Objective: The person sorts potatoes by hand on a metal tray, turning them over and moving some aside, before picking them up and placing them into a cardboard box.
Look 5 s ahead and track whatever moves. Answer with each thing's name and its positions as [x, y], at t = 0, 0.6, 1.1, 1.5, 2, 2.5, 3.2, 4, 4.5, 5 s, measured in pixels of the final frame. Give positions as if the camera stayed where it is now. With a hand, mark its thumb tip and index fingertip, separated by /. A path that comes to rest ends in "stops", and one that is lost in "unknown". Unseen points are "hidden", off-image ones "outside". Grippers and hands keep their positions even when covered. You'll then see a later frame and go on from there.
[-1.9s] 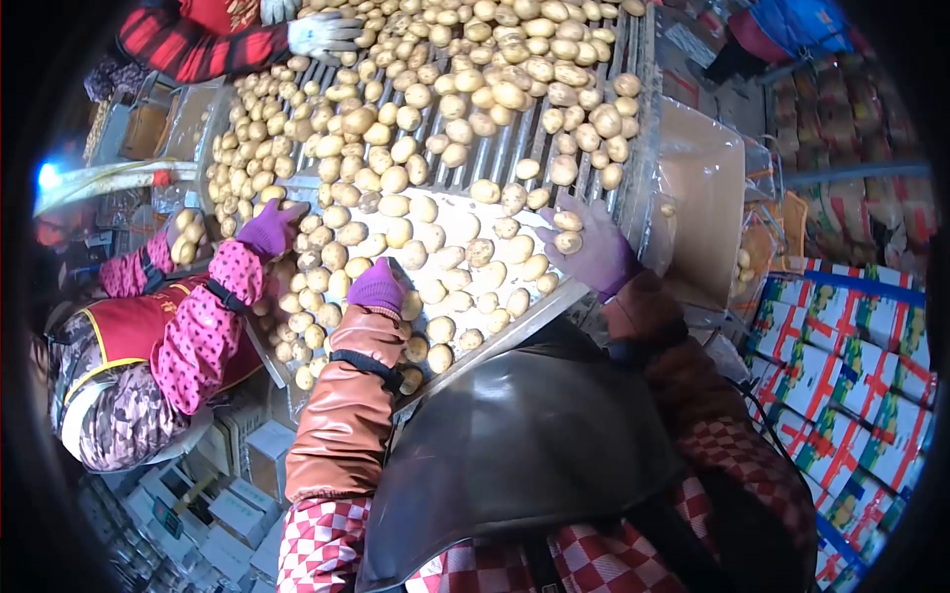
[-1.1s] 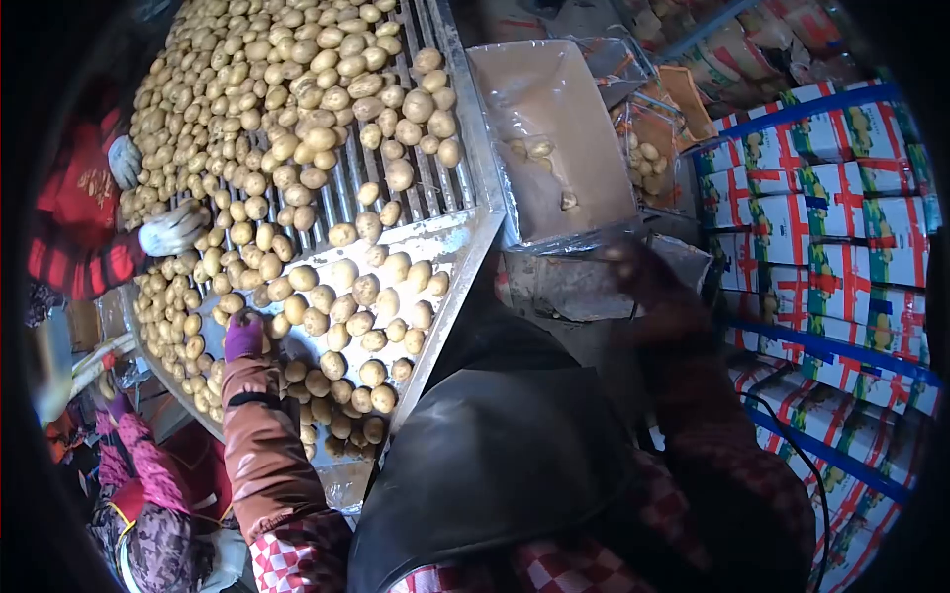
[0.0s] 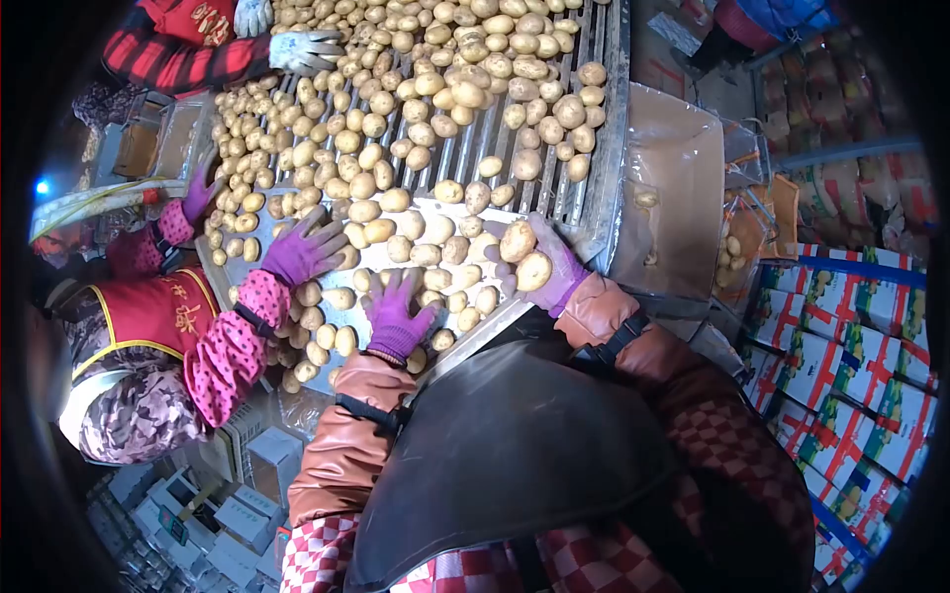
pair of large potatoes: [525, 256] [739, 287] [693, 201] hidden hidden hidden hidden hidden hidden hidden
long yellow potato: hidden hidden hidden hidden hidden hidden hidden [438, 273] [573, 278] [729, 260]
left hand: [433, 308]/[407, 273] [413, 317]/[405, 279] [421, 368]/[408, 325] [405, 390]/[381, 360] [311, 306]/[296, 298] [372, 361]/[351, 346] [340, 341]/[336, 323] [414, 294]/[400, 258] [317, 256]/[291, 244] [387, 302]/[344, 275]
right hand: [541, 211]/[489, 230] [745, 258]/[737, 255] [704, 193]/[688, 191] [504, 209]/[499, 174] [436, 358]/[397, 339] [382, 262]/[371, 239] [395, 291]/[379, 275] [443, 237]/[414, 257] [576, 256]/[548, 253] [738, 245]/[724, 239]

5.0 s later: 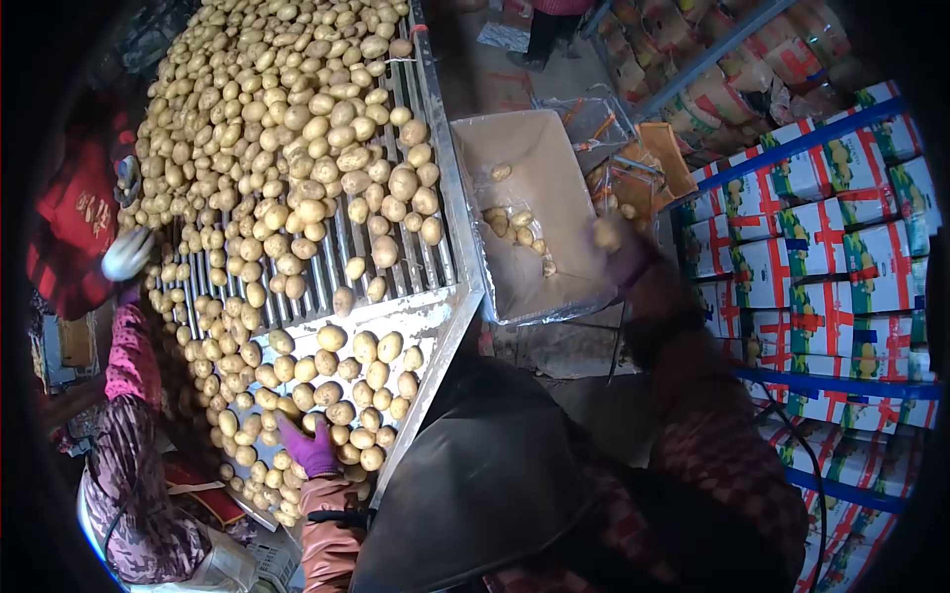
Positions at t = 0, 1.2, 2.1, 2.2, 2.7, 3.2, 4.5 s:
left hand: [321, 421]/[277, 410] [278, 464]/[254, 463] [319, 447]/[286, 428] [322, 460]/[290, 442] [307, 470]/[286, 462] [216, 408]/[197, 414] [318, 439]/[289, 418]
right hand: [607, 216]/[592, 218] [239, 352]/[232, 332] [314, 411]/[296, 401] [304, 391]/[292, 379] [217, 379]/[210, 380] [256, 376]/[244, 372] [290, 317]/[280, 338]

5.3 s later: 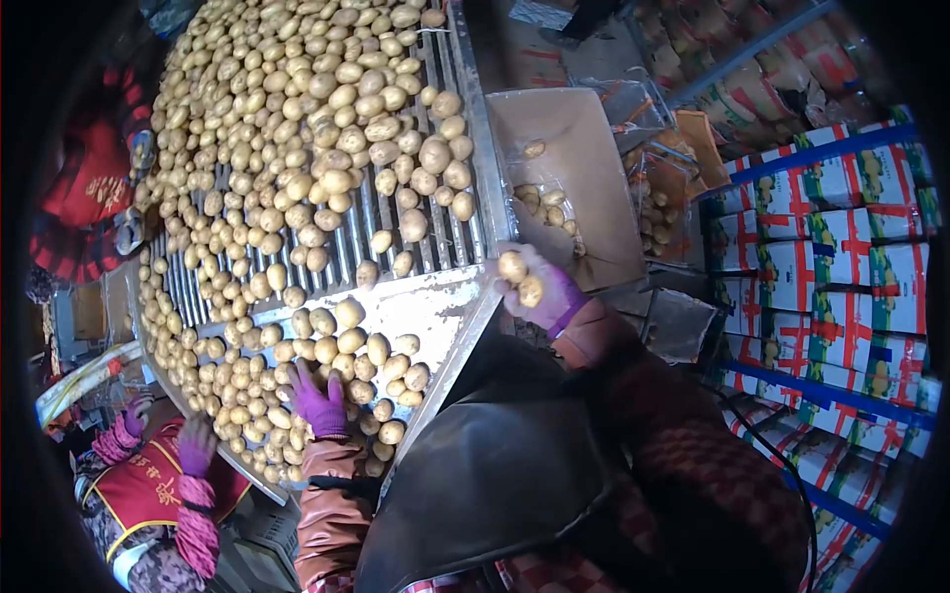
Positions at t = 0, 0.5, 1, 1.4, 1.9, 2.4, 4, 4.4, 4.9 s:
pair of oval potatoes: [521, 279] [558, 190] [360, 336] [345, 363] [387, 358] [401, 341] hidden hidden hidden
left hand: [339, 378]/[302, 361] [365, 386]/[332, 364] [368, 347]/[342, 320] [343, 383]/[336, 351] [379, 372]/[352, 351] [365, 370]/[339, 346] [362, 434]/[331, 415] [340, 469]/[319, 461] [308, 455]/[287, 450]
right hand: [525, 246]/[499, 246] [573, 166]/[540, 158] [380, 343]/[330, 308] [355, 356]/[330, 342] [360, 336]/[359, 352] [379, 312]/[374, 350] [541, 136]/[515, 142] [342, 334]/[345, 319] [292, 347]/[263, 322]

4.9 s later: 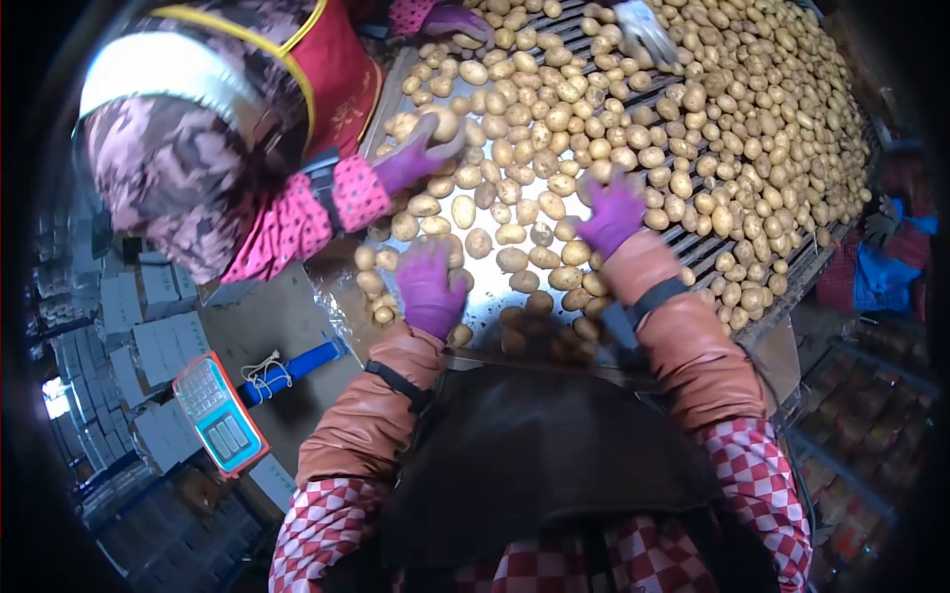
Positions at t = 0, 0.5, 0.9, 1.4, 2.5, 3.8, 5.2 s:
left hand: [462, 273]/[455, 244] [516, 272]/[520, 236] [511, 307]/[506, 276] [465, 249]/[449, 229] [466, 301]/[471, 259] [537, 283]/[556, 254] [639, 284]/[647, 257]
right hand: [578, 220]/[591, 178] [568, 347]/[561, 323] [569, 293]/[569, 285] [536, 208]/[544, 189] [659, 326]/[654, 298] [632, 392]/[635, 366] [718, 375]/[719, 373]

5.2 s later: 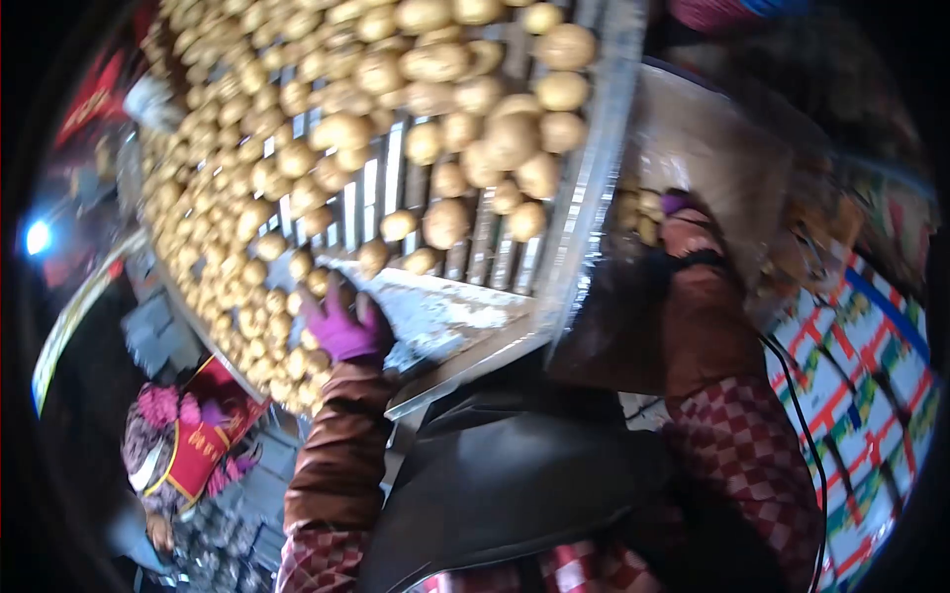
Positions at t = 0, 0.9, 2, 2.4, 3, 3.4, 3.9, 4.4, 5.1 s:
yellow potato: hidden hidden hidden [318, 299] [318, 299] [276, 283] [294, 264] [317, 240] [340, 392]
left hand: [364, 297]/[334, 276] [361, 297]/[333, 277] [339, 401]/[313, 385] [332, 409]/[311, 396] [285, 349]/[270, 335] [252, 337]/[237, 338] [243, 347]/[236, 341] [276, 336]/[261, 318] [248, 305]/[239, 293]
right hand: [676, 197]/[679, 190] [652, 200]/[654, 192] [493, 391]/[497, 353] [323, 311]/[306, 269] [305, 366]/[304, 342] [227, 310]/[233, 296] [270, 282]/[253, 274] [268, 289]/[264, 264] [294, 403]/[307, 385]

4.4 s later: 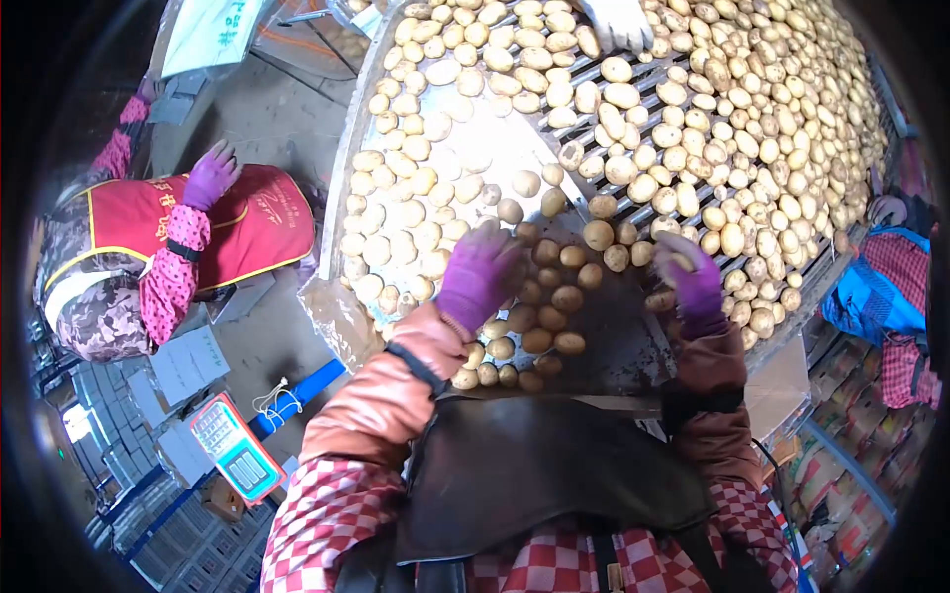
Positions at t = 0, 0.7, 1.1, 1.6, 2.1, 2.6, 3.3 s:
yellow potato: [677, 264] [588, 374] [584, 382] [735, 431] hidden hidden hidden
left hand: [514, 261]/[521, 232] [461, 190]/[443, 165] [537, 337]/[538, 291] [465, 326]/[463, 314] [502, 249]/[496, 225] [468, 357]/[468, 328] [434, 307]/[419, 285]
right hand: [657, 260]/[655, 237] [599, 362]/[567, 346] [589, 371]/[569, 338] [753, 425]/[756, 413] [646, 393]/[640, 363] [762, 425]/[748, 401] [550, 339]/[570, 295]

